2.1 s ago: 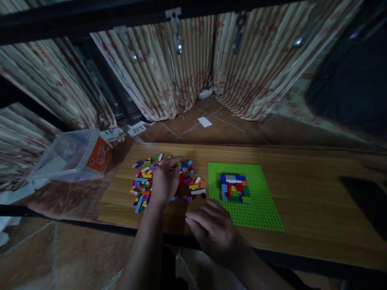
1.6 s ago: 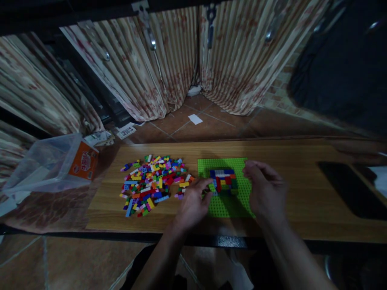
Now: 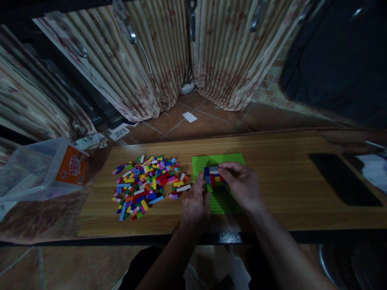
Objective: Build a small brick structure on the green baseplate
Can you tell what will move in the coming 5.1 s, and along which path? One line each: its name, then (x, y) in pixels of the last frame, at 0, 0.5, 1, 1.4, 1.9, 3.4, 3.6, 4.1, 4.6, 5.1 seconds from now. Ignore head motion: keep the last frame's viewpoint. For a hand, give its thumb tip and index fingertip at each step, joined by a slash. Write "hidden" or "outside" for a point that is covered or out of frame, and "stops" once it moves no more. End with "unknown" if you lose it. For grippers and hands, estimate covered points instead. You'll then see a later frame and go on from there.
long white brick: (183, 188) (183, 188) (183, 188) (183, 188) hidden (194, 182) (206, 188) (217, 190) stops
left hand: (206, 193)/(203, 172) (206, 194)/(202, 172) (206, 195)/(202, 172) (207, 196)/(202, 173) (190, 189)/(195, 179) (189, 187)/(193, 184) (204, 190)/(205, 189) (203, 193)/(207, 188) (207, 194)/(210, 190) (207, 194)/(210, 190)
right hand: (219, 168)/(217, 168) (214, 183)/(208, 180) (214, 184)/(206, 180) (213, 182)/(205, 180) (220, 173)/(216, 170) (218, 170)/(215, 169) (210, 186)/(205, 186) (222, 189)/(220, 191) stops

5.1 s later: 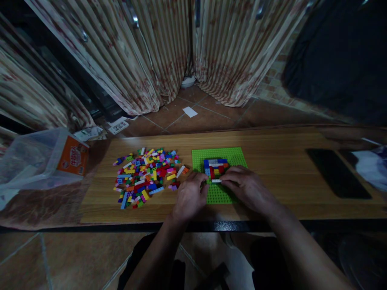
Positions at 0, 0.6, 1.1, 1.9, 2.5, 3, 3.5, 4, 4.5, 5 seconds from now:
long white brick: (217, 181) (211, 181) (212, 183) (212, 181) (179, 174) (175, 183) stops
left hand: (206, 186)/(209, 181) (195, 179)/(199, 176) (195, 181)/(200, 176) (209, 181)/(213, 181) (176, 176)/(181, 176) (164, 182)/(175, 175) (135, 167)/(138, 160) (88, 172)/(87, 169) (79, 180)/(75, 179) (79, 180)/(75, 179)
right hand: (221, 182)/(220, 185) (217, 183)/(214, 185) (227, 171)/(224, 171) (226, 172)/(222, 174) (218, 175)/(216, 173) (214, 182)/(210, 178) (220, 181)/(216, 176) (183, 181)/(183, 180) (141, 203)/(134, 193) (141, 208)/(137, 206)

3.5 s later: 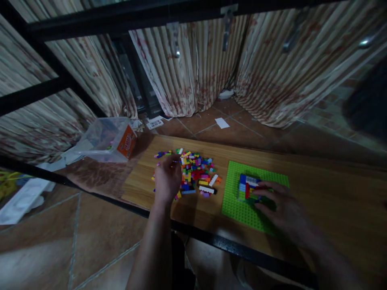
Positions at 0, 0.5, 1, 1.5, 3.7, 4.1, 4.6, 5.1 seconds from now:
long yellow brick: (204, 183) (204, 183) hidden hidden (226, 184) (261, 187) (254, 197) (252, 198)
left hand: (179, 163)/(182, 158) (146, 157)/(145, 155) (136, 162)/(134, 160) (136, 162)/(134, 160) unknown
right hand: (257, 202)/(252, 195) (221, 189)/(218, 188) (176, 197)/(171, 187) (173, 202)/(169, 198) (224, 188)/(224, 178) (263, 192)/(260, 186) (256, 200)/(254, 197) (256, 200)/(253, 198)

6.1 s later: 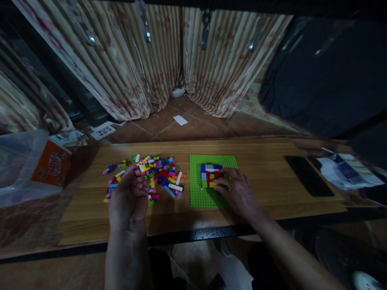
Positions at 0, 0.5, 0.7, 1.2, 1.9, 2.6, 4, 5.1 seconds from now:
right hand: (216, 185)/(214, 185) (217, 187)/(215, 185) (216, 188)/(215, 184) (216, 187)/(215, 184) (218, 185)/(214, 183) (226, 175)/(224, 175) (224, 224)/(218, 218) unknown

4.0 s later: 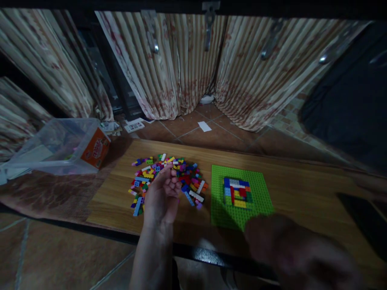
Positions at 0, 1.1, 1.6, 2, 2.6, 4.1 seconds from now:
left hand: (171, 170)/(171, 166) (166, 172)/(166, 166) (162, 171)/(162, 167) (160, 171)/(161, 166) (166, 172)/(166, 166) (169, 171)/(169, 165)

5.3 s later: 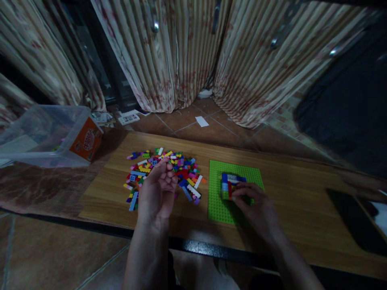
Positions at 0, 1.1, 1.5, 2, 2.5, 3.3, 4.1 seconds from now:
long white brick: (193, 191) (193, 191) (194, 188) (223, 174) (245, 176) (238, 192) (205, 189)
right hand: (233, 195)/(233, 196) (195, 194)/(194, 188) (197, 192)/(191, 187) (226, 179)/(221, 175) (251, 180)/(246, 178) (242, 192)/(239, 193) (208, 195)/(206, 194)

